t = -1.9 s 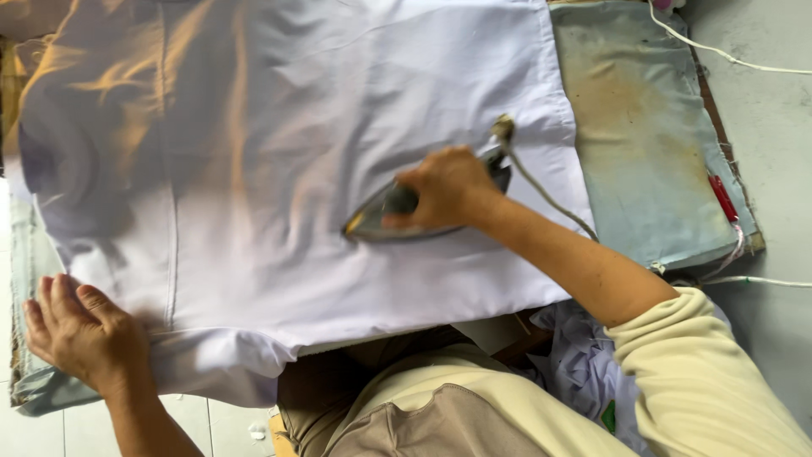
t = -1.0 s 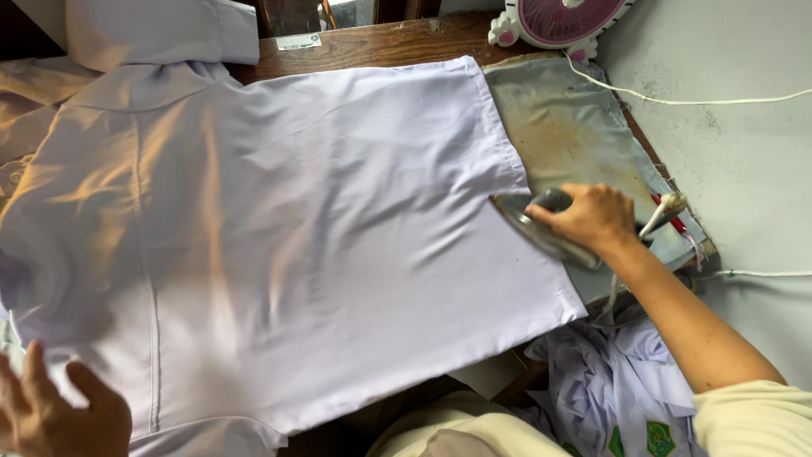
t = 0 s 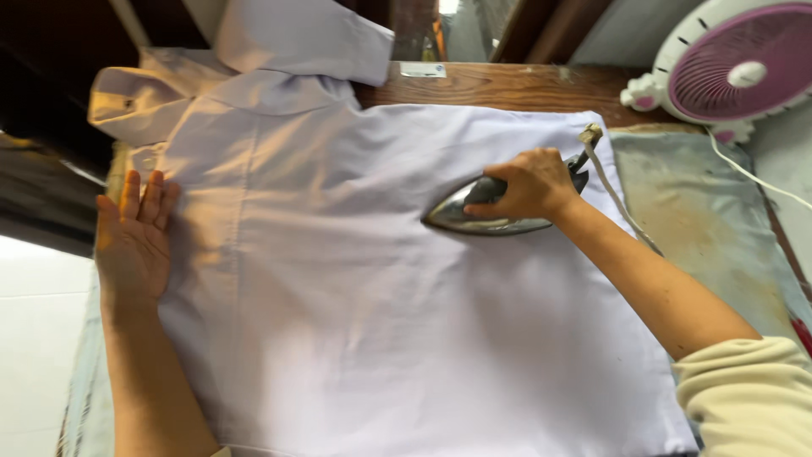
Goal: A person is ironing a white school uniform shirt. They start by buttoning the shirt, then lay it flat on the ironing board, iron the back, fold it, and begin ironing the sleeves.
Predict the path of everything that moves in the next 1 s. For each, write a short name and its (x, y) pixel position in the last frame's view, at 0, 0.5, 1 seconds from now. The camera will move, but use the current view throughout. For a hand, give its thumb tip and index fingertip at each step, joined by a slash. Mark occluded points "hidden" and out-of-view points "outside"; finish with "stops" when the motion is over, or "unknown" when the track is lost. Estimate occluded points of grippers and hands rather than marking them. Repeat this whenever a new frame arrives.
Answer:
grey electric clothes iron: (497, 206) (329, 209) (254, 210)
white school uniform shirt: (381, 279) (359, 285) (363, 291)
left hand: (99, 206)/(138, 180) (107, 229)/(119, 243) (95, 221)/(121, 243)
right hand: (469, 215)/(510, 197) (281, 220)/(322, 194) (185, 206)/(239, 187)

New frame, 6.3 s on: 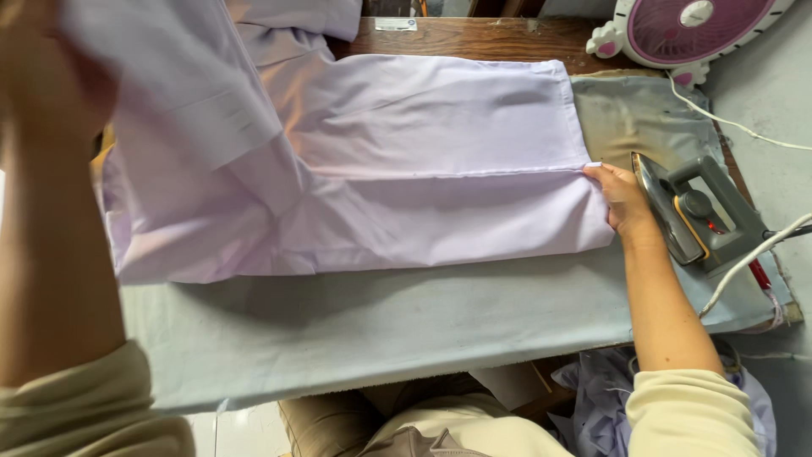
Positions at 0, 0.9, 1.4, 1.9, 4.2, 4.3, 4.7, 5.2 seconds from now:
white school uniform shirt: (343, 165) (347, 166) (344, 165) (337, 234) (337, 236) (332, 246) (335, 257) (337, 272)
left hand: (49, 14)/(73, 15) (118, 238)/(118, 244) (140, 230)/(128, 242) unknown
right hand: (586, 176)/(586, 176) (601, 215)/(616, 208) (596, 211)/(613, 221) (609, 275)/(629, 286) (619, 277)/(633, 278) (612, 277)/(631, 273) (625, 293)/(642, 293) (459, 340)/(459, 288)

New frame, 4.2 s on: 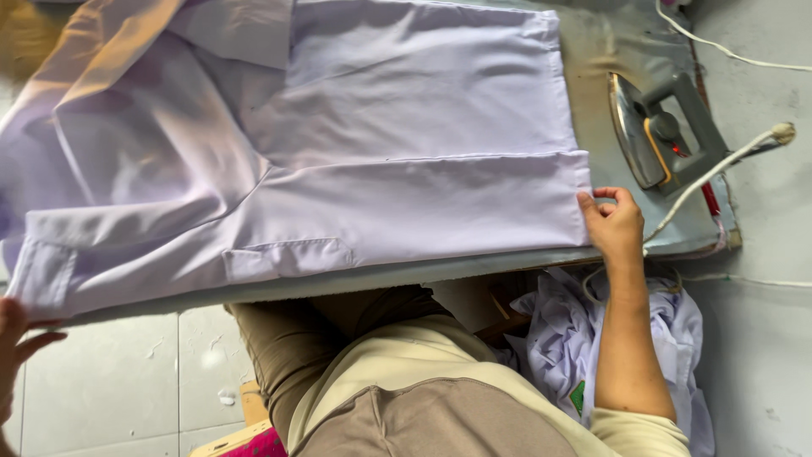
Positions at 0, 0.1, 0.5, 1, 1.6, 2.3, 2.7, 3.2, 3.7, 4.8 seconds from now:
white school uniform shirt: (298, 152) (290, 154) (294, 165) (293, 171) (301, 154) (297, 128) (305, 135) (299, 128) (313, 127) (313, 127)
right hand: (584, 203)/(597, 204) (578, 202)/(596, 198) (588, 218)/(604, 217) (424, 252)/(426, 201) (538, 43)/(568, 51) outside (411, 9)/(408, 9) (482, 53)/(486, 54) (524, 287)/(517, 285) (497, 177)/(502, 132)

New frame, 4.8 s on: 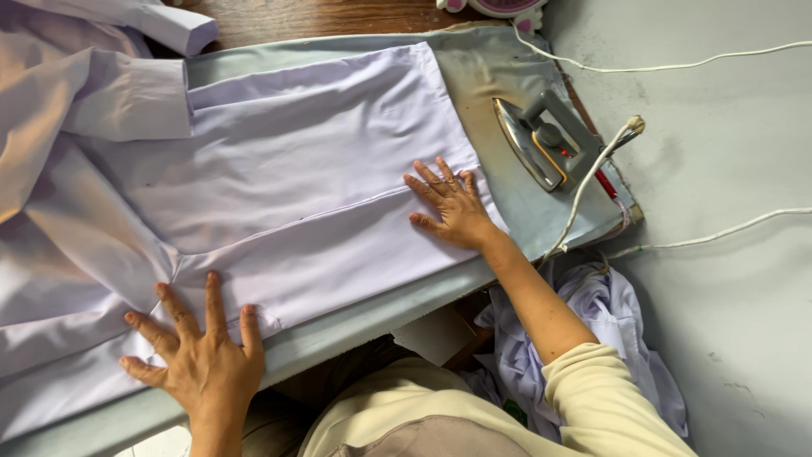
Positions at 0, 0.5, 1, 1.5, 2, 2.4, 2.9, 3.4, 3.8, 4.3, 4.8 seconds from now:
grey electric clothes iron: (543, 140) (545, 138) (435, 230) (349, 261) (284, 276) (65, 423) outside outside outside (24, 437) (250, 336)
white school uniform shirt: (216, 216) (207, 223) (200, 228) (213, 219) (197, 225) (195, 231) (195, 244) (192, 237) (193, 229) (191, 223) (188, 225)
right hand: (414, 226)/(407, 183) (537, 109)/(569, 122) (409, 223)/(452, 218) (337, 277)/(382, 255) (264, 278)/(319, 250) (74, 419)/(130, 357) outside/(52, 396) (33, 448)/(87, 381) (18, 456)/(80, 384) (85, 403)/(140, 334) (276, 316)/(336, 285)

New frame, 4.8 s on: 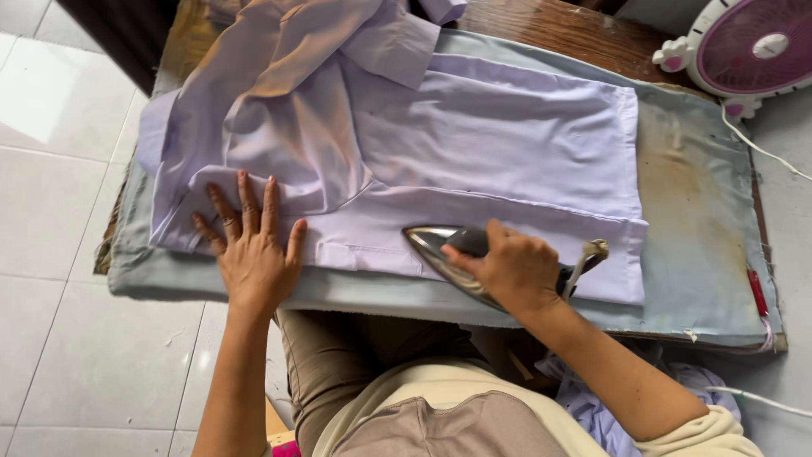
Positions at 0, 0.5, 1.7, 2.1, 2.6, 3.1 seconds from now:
grey electric clothes iron: (480, 261) (490, 233) (674, 234) stops
left hand: (303, 229)/(270, 185) (305, 229)/(275, 187) (203, 212)/(164, 175) (206, 216)/(173, 188) (206, 212)/(174, 186) (212, 213)/(177, 185)
right hand: (442, 262)/(498, 260) (426, 237)/(478, 232) unknown

